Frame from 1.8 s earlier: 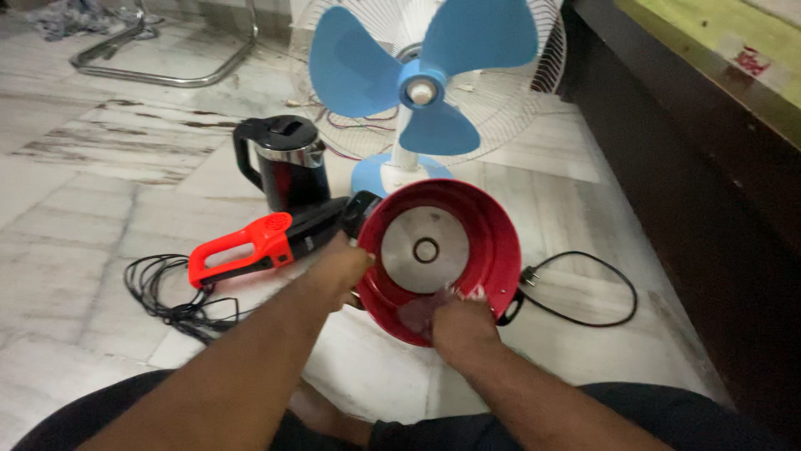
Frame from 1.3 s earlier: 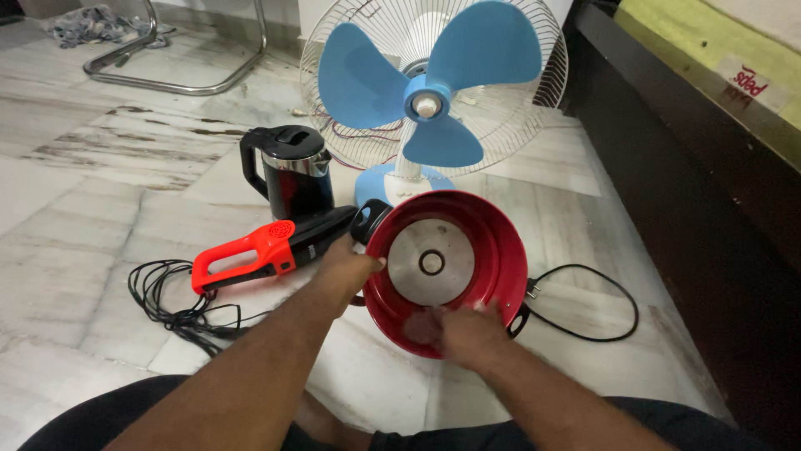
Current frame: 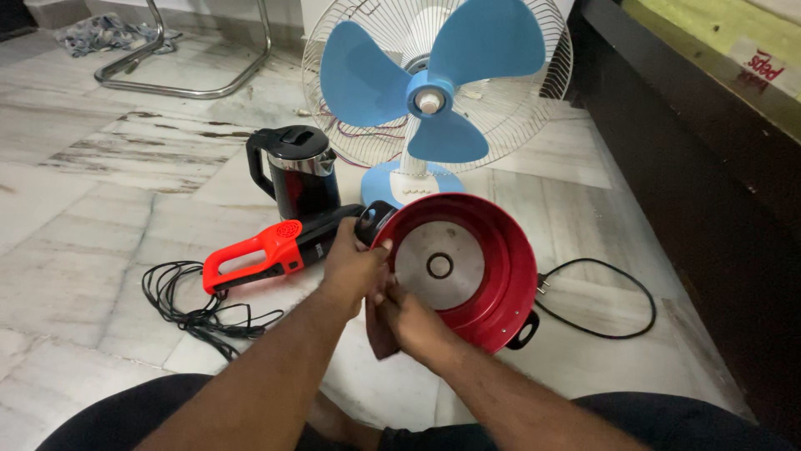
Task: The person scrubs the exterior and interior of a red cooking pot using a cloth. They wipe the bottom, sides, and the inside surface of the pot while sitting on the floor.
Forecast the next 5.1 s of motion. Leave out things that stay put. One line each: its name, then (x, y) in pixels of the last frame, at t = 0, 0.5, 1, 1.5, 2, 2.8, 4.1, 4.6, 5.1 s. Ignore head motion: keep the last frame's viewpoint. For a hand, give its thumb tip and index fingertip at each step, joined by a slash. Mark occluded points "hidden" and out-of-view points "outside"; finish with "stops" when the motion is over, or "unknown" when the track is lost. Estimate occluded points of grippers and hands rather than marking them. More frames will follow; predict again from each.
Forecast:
mauve cleaning cloth: (380, 326) (442, 338) (385, 313) (419, 317) (409, 321) (438, 328) (474, 311) (411, 318) (399, 313)
left hand: (390, 245)/(373, 230) (390, 243)/(367, 212) (398, 236)/(373, 222) (394, 233)/(370, 219) (399, 234)/(376, 221) (401, 241)/(371, 205) (400, 246)/(372, 213) (404, 243)/(372, 200) (412, 240)/(380, 215)
right hand: (383, 301)/(376, 301) (441, 330)/(436, 350) (381, 289)/(373, 297) (428, 334)/(430, 328) (416, 327)/(410, 319) (446, 337)/(441, 325) (484, 325)/(466, 305) (406, 311)/(399, 306) (396, 303)/(384, 304)

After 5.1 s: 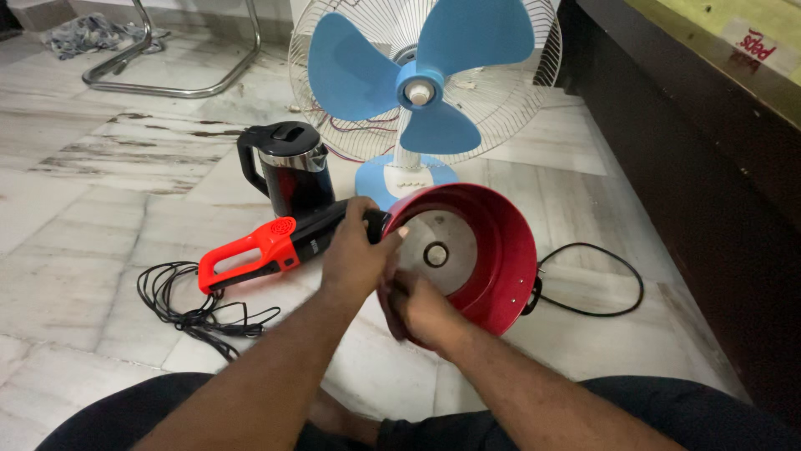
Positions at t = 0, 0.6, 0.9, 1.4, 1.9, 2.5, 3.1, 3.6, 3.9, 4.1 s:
red electric cooking pot: (456, 264) (450, 274) (446, 259) (442, 245) (434, 241) (440, 242) (437, 240) (438, 239) (437, 243) (441, 247)
mauve cleaning cloth: (393, 306) (471, 304) (459, 303) (387, 291) (414, 301) (403, 302) (446, 295) (408, 300) (459, 287) (458, 292)
left hand: (403, 232)/(371, 208) (385, 254)/(369, 237) (378, 251)/(358, 233) (382, 248)/(378, 262) (378, 263)/(387, 285) (395, 275)/(413, 293) (413, 284)/(427, 298) (398, 271)/(386, 268) (390, 269)/(365, 230) (394, 278)/(370, 235)
right hand: (390, 296)/(378, 297) (466, 320)/(458, 288) (454, 309)/(452, 291) (375, 281)/(364, 283) (436, 312)/(430, 308) (403, 301)/(395, 304) (461, 306)/(463, 301) (419, 308)/(412, 309) (461, 296)/(454, 277) (442, 305)/(455, 280)

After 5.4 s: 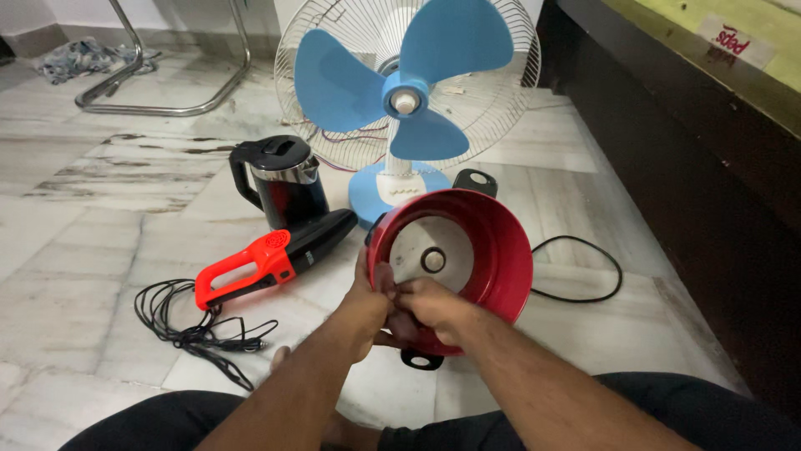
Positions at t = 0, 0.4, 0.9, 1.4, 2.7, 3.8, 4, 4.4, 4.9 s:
red electric cooking pot: (449, 271) (450, 268) (446, 269) (452, 273) (458, 283) (451, 268) (455, 268) (450, 253) (444, 253)
mauve cleaning cloth: (394, 307) (392, 251) (387, 277) (402, 310) (412, 242) (429, 209) (436, 205) (405, 287) (447, 300)
left hand: (394, 300)/(365, 247) (408, 297)/(369, 250) (408, 322)/(371, 254) (415, 336)/(358, 265) (393, 322)/(370, 277) (411, 319)/(372, 272) (415, 321)/(375, 270) (407, 287)/(366, 252) (389, 299)/(373, 242)
right hand: (391, 295)/(379, 302) (398, 248)/(386, 239) (381, 267)/(375, 268) (410, 326)/(407, 324) (421, 228)/(412, 227) (444, 197)/(437, 193) (442, 199)/(432, 198) (417, 302)/(403, 300) (470, 302)/(463, 297)

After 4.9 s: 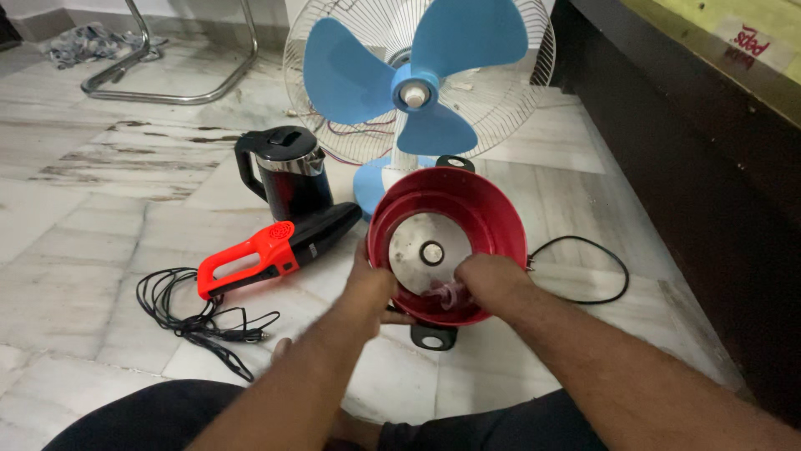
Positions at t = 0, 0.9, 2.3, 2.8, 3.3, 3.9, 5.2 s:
red electric cooking pot: (447, 246) (444, 243) (435, 268) (429, 273) stops
mauve cleaning cloth: (449, 293) (431, 263) (415, 296) (431, 278) (425, 292) (428, 302) (426, 302)
left hand: (392, 291)/(376, 234) (376, 237)/(385, 221) (394, 262)/(431, 221) (397, 285)/(411, 275) (412, 274)/(423, 258) (414, 286)/(411, 263) (408, 278)/(415, 272)
right hand: (472, 296)/(465, 290) (445, 266)/(432, 255) (429, 302)/(411, 286) (441, 285)/(427, 280) (433, 301)/(429, 289) (418, 292)/(413, 282) (439, 302)/(429, 293)

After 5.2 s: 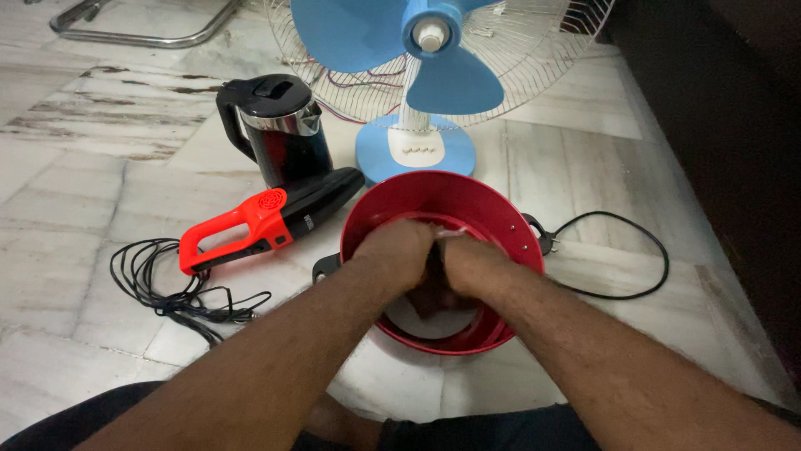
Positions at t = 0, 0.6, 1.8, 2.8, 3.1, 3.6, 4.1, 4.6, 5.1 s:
red electric cooking pot: (442, 262) (442, 262) (442, 262) (451, 257) (450, 257) (438, 218) (437, 210) (451, 224) (449, 222)
mauve cleaning cloth: (436, 283) (447, 286) (463, 212) (397, 254) (421, 242) (405, 262) (402, 251) (391, 237) (460, 201)
left hand: (417, 257)/(425, 250) (428, 268)/(437, 258) (398, 192)/(402, 174) (385, 222)/(373, 190) (369, 256)/(370, 264) (356, 228)/(371, 207) (354, 218)/(360, 186) (371, 213)/(365, 171) (364, 214)/(360, 157)
right hand: (451, 285)/(440, 273) (467, 272)/(452, 262) (487, 184)/(470, 187) (398, 290)/(370, 269) (422, 271)/(397, 253) (428, 281)/(406, 278) (419, 237)/(403, 233) (401, 223)/(398, 185) (486, 197)/(483, 186)

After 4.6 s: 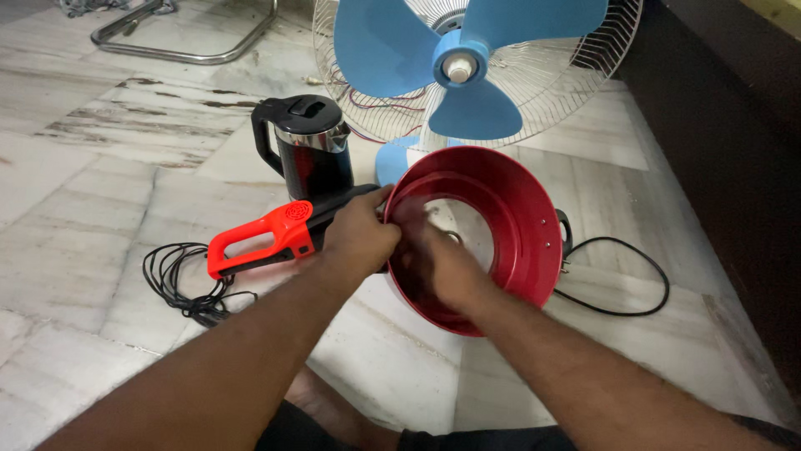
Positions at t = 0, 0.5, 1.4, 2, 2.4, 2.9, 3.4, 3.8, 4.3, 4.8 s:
red electric cooking pot: (472, 241) (470, 239) (485, 247) (496, 265) (489, 260) (493, 259) (502, 268) (504, 275) (500, 265) (489, 265)
mauve cleaning cloth: (413, 251) (478, 221) (438, 241) (456, 231) (462, 287) (440, 295) (461, 226) (516, 282) (453, 295) (426, 279)
left hand: (398, 227)/(394, 189) (391, 228)/(391, 176) (403, 235)/(411, 175) (418, 245)/(440, 177) (407, 242)/(428, 172) (412, 242)/(435, 166) (420, 255)/(448, 175) (429, 254)/(460, 182) (428, 256)/(440, 180) (413, 244)/(426, 183)
right hand: (424, 238)/(422, 203) (502, 219)/(499, 209) (454, 251)/(454, 219) (440, 239)/(439, 222) (470, 327)/(463, 315) (447, 307)/(422, 288) (472, 233)/(476, 228) (520, 284)/(522, 271) (474, 277)/(459, 277) (427, 282)/(426, 264)

